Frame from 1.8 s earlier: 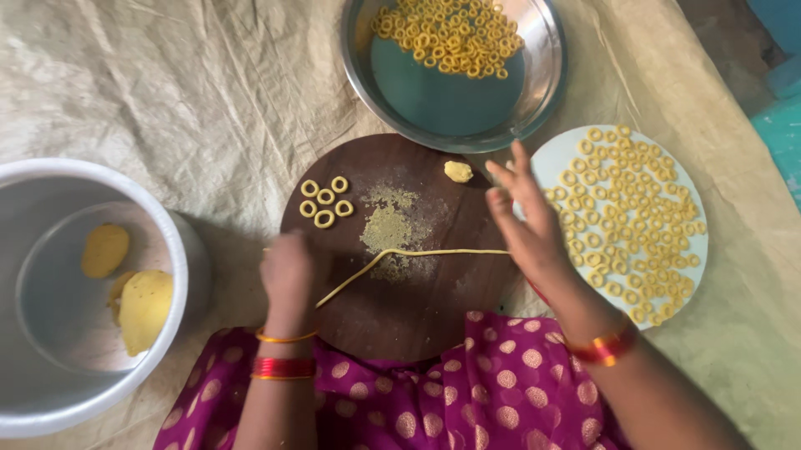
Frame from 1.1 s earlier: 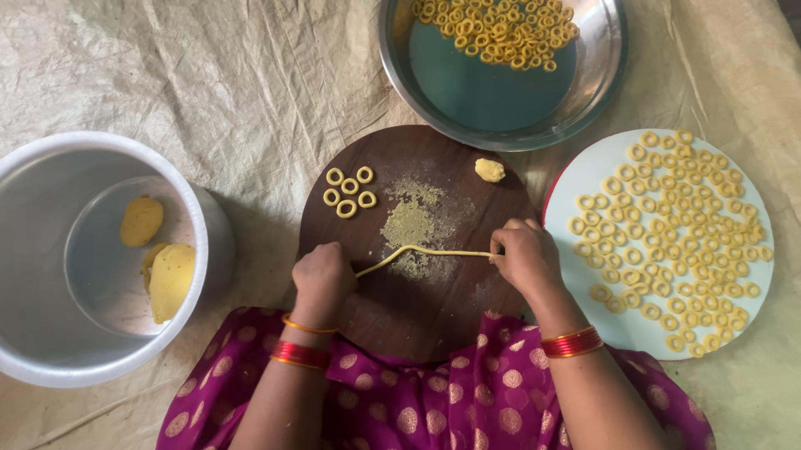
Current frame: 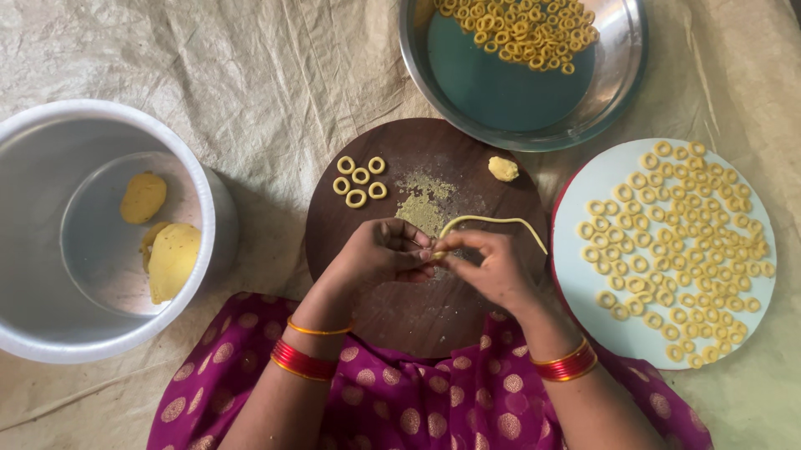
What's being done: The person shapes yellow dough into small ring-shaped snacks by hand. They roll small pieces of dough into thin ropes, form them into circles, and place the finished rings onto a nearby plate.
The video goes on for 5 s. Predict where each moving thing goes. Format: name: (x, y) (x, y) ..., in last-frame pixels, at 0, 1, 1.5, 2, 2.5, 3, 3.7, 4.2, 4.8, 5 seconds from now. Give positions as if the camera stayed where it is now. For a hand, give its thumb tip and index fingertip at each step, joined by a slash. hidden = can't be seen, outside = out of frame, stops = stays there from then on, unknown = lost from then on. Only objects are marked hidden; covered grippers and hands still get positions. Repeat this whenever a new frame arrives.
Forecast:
thin yellow dough rope: (488, 219) (495, 218) (501, 220) (505, 217) (507, 216) (513, 216) (492, 245) (474, 243) stops
small yellow dough ring: hidden hidden hidden hidden hidden hidden (434, 224) (443, 232) (342, 208) (343, 217)
left hand: (423, 251)/(423, 248) (425, 238)/(433, 242) (425, 234)/(423, 225) (434, 235)/(434, 220) (441, 239)/(442, 228) (426, 237)/(432, 236) (428, 235)/(428, 232) (423, 235)/(433, 232) (334, 212)/(335, 211) (337, 218)/(333, 214)
right hand: (439, 260)/(433, 248) (439, 253)/(435, 239) (444, 244)/(447, 234) (449, 240)/(446, 232) (452, 235)/(443, 234) (469, 228)/(463, 231) (495, 216)/(488, 220) (475, 220)/(465, 221) stops

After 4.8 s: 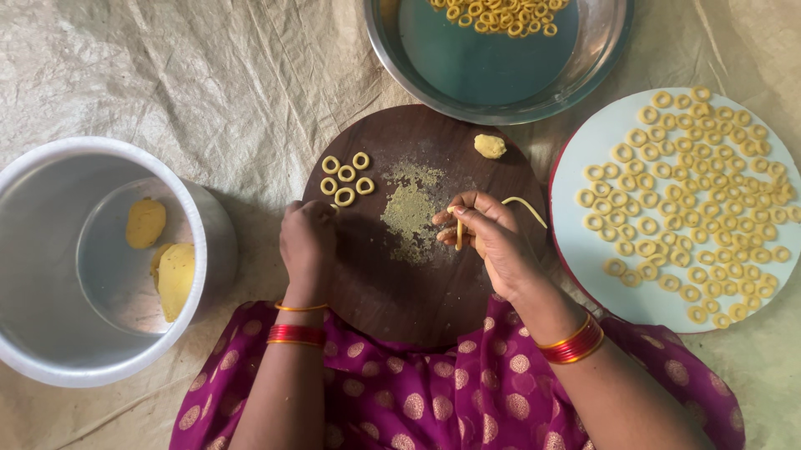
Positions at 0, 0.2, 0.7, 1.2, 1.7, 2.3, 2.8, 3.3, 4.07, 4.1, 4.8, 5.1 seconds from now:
thin yellow dough rope: (459, 235) (461, 235) (494, 204) (496, 202) (494, 204) (452, 204) (446, 208) (438, 229) (451, 232) (451, 232) (456, 238) (459, 235)
left hand: (328, 215)/(330, 214) (333, 221)/(330, 217) (429, 250)/(436, 220) (419, 238)/(418, 234) (410, 223)/(417, 224) (418, 241)/(427, 244) (408, 233)/(421, 231) (400, 217)/(405, 212) (419, 229)/(417, 217) (420, 230)/(418, 217) (420, 234)/(414, 223) (421, 233)/(419, 236)
right hand: (460, 208)/(453, 210) (461, 208)/(454, 210) (435, 235)/(427, 231) (439, 243)/(434, 223) (439, 244)/(435, 235) (463, 203)/(460, 191) (455, 214)/(449, 203) (431, 237)/(429, 222) (435, 231)/(431, 224) (435, 231)/(431, 223) (430, 239)/(428, 223) (429, 239)/(426, 226)

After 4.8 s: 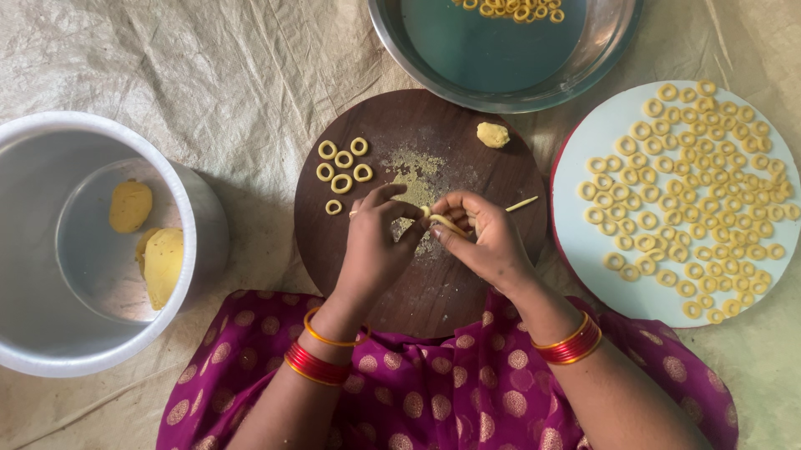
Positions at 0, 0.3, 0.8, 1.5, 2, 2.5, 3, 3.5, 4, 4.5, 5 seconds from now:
thin yellow dough rope: (461, 231) (464, 228) (458, 230) (482, 208) (480, 209) (479, 210) (480, 210) (480, 210) (478, 216) (474, 231) (472, 228)
small yellow dough ring: hidden hidden hidden (416, 221) (420, 218) (425, 222) (421, 213) (415, 208) (356, 199) (313, 193) (320, 199)
left hand: (423, 226)/(418, 215) (424, 225)/(421, 227) (428, 237)/(426, 240) (421, 230)/(415, 230) (420, 229)/(417, 229) (419, 228)/(424, 225) (416, 224)/(425, 217) (403, 216)/(416, 210) (381, 201)/(390, 205) (317, 194)/(309, 193) (305, 194)/(306, 185)
right hand: (434, 231)/(432, 215) (433, 232)/(431, 218) (435, 236)/(437, 227) (462, 201)/(462, 199) (460, 203)/(460, 199) stops

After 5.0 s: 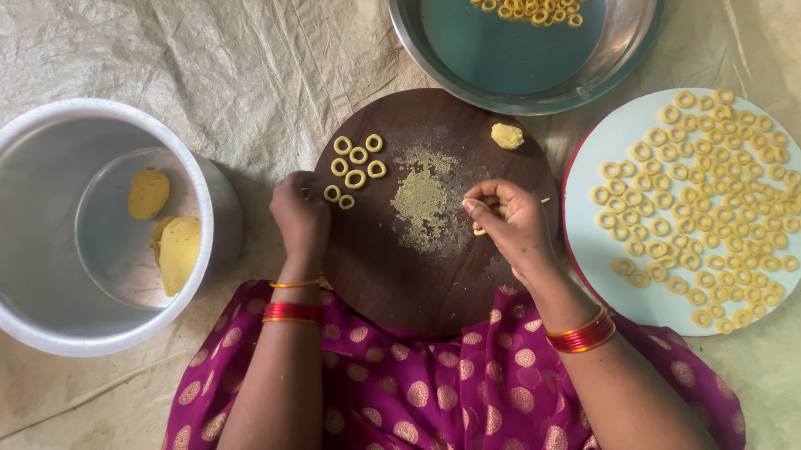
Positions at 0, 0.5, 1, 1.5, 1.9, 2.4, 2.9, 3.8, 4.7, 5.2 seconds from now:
thin yellow dough rope: (481, 226) (475, 224) (477, 216) (460, 203) (477, 225) (462, 217) (477, 220) (486, 224) stops
small yellow dough ring: hidden hidden hidden hidden hidden hidden (437, 202) (432, 203) (318, 197) (323, 208)
left hand: (316, 189)/(317, 179) (431, 230)/(435, 236) (425, 222)/(429, 227) (426, 229)/(437, 231) (426, 211)/(432, 208) (439, 219)/(436, 205) (437, 217)/(432, 207) (428, 214)/(434, 212) (319, 201)/(311, 197) (303, 202)/(304, 200)
right hand: (466, 205)/(466, 198) (442, 235)/(449, 223) (457, 219)/(452, 209) (463, 207)/(461, 196) (449, 223)/(446, 212) (453, 222)/(447, 212) (482, 201)/(476, 204) (493, 193)/(487, 197) (497, 194)/(492, 196) (488, 193)/(483, 194)

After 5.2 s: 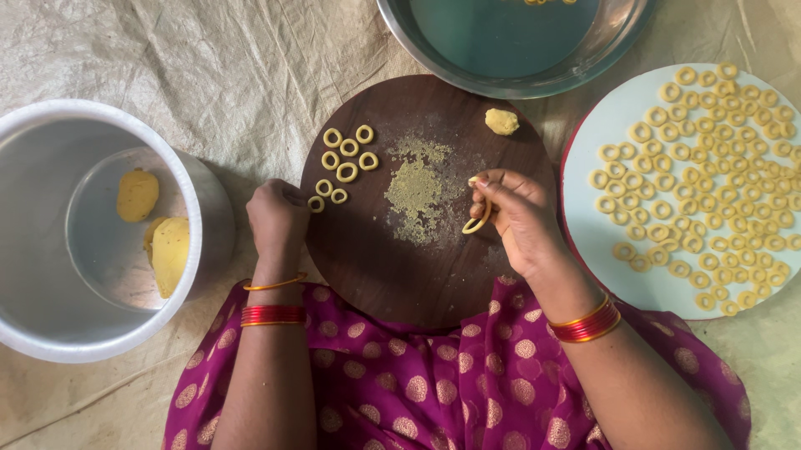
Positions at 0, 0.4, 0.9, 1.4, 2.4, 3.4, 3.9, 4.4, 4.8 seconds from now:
thin yellow dough rope: (482, 220) (452, 217) (451, 220) (451, 196) (452, 204) (447, 209) (459, 232) (476, 219) (481, 217)
left hand: (295, 198)/(296, 196) (417, 218)/(420, 186) (416, 206)/(413, 198) (411, 206)/(417, 200) (421, 207)/(432, 203) (428, 208)/(428, 200) (429, 216)/(432, 203) (423, 208)/(429, 208) (422, 207)/(430, 204)
right hand: (482, 184)/(478, 184) (462, 191)/(441, 207) (434, 230)/(431, 217) (460, 205)/(456, 192) (449, 210)/(445, 199) (443, 214)/(440, 204) (457, 206)/(453, 209) (489, 184)/(485, 186) (488, 186)/(483, 189)

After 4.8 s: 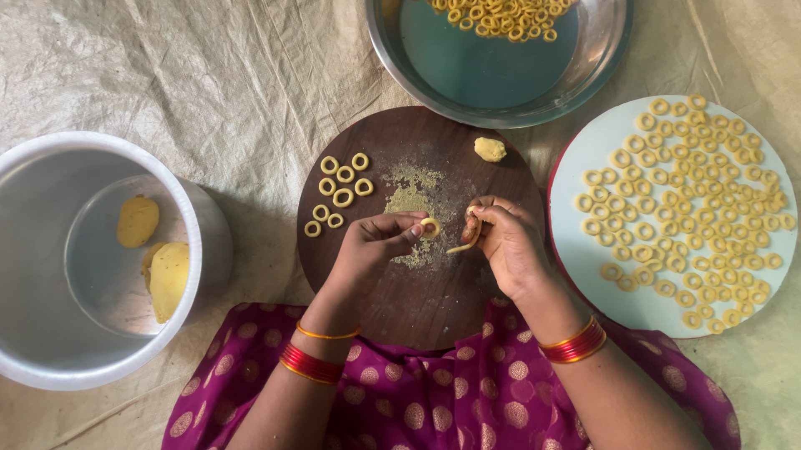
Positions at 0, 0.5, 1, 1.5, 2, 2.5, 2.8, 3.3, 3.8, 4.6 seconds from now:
thin yellow dough rope: (474, 239) (477, 235) (479, 238) (468, 239) (442, 251) (446, 215) (449, 214) (444, 229) (444, 228) (464, 230)
small yellow dough ring: (429, 229) (410, 215) (338, 231) stops
left hand: (418, 230)/(426, 227) (400, 218)/(407, 217) (339, 232)/(334, 231) (343, 220)/(340, 218) (427, 242)/(432, 233) (423, 239)/(427, 242) (426, 241)/(435, 244) (417, 225)/(423, 216) (431, 233)/(426, 218) (422, 228)/(431, 227)
right hand: (481, 210)/(476, 212) (480, 211)/(475, 215) (484, 210)/(482, 213) (467, 215)/(462, 216) (447, 227)/(429, 238) (459, 216)/(455, 205) (455, 219)/(450, 204) (438, 237)/(434, 225) (438, 237)/(430, 230) (458, 216)/(446, 215)

